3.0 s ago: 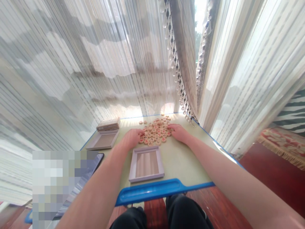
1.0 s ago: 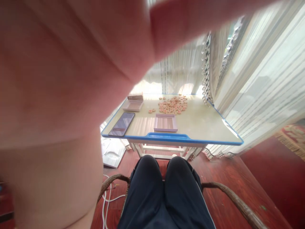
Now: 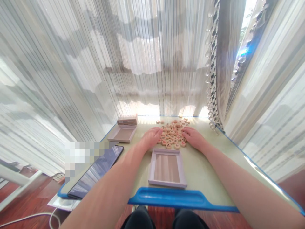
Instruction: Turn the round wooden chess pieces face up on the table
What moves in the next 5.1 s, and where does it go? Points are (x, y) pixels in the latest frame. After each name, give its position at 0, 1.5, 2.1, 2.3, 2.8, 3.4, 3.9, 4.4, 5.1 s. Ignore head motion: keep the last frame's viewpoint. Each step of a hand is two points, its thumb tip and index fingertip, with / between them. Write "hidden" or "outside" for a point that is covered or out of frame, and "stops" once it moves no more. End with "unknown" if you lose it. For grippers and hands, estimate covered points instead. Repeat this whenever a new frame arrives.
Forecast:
right hand: (182, 132)/(180, 130) (183, 131)/(179, 128) (181, 132)/(179, 130) (182, 132)/(179, 134) (182, 132)/(179, 133) (184, 134)/(178, 131) (181, 132)/(179, 130) (185, 130)/(186, 121) (182, 132)/(180, 133)

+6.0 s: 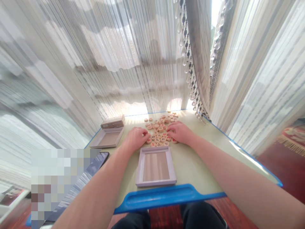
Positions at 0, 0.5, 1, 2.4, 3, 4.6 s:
left hand: (150, 134)/(147, 137) (146, 130)/(144, 137) (150, 127)/(150, 128) (147, 130)/(152, 130) (144, 132)/(145, 135) unknown
right hand: (169, 131)/(167, 132) (168, 132)/(168, 132) (167, 127)/(168, 132) (171, 124)/(171, 127) (172, 125)/(167, 124) (173, 125)/(171, 127)

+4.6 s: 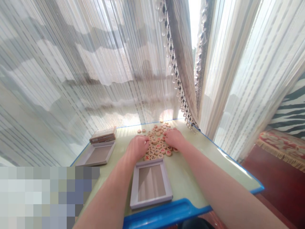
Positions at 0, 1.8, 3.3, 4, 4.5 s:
right hand: (167, 136)/(165, 138) (163, 136)/(160, 134) (162, 136)/(162, 134) (163, 136)/(160, 136) (158, 136)/(159, 132)

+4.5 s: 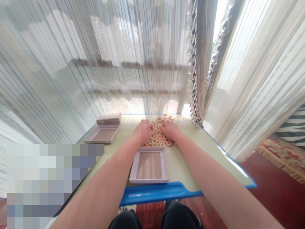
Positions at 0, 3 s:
right hand: (160, 126)/(161, 123) (167, 126)/(168, 123)

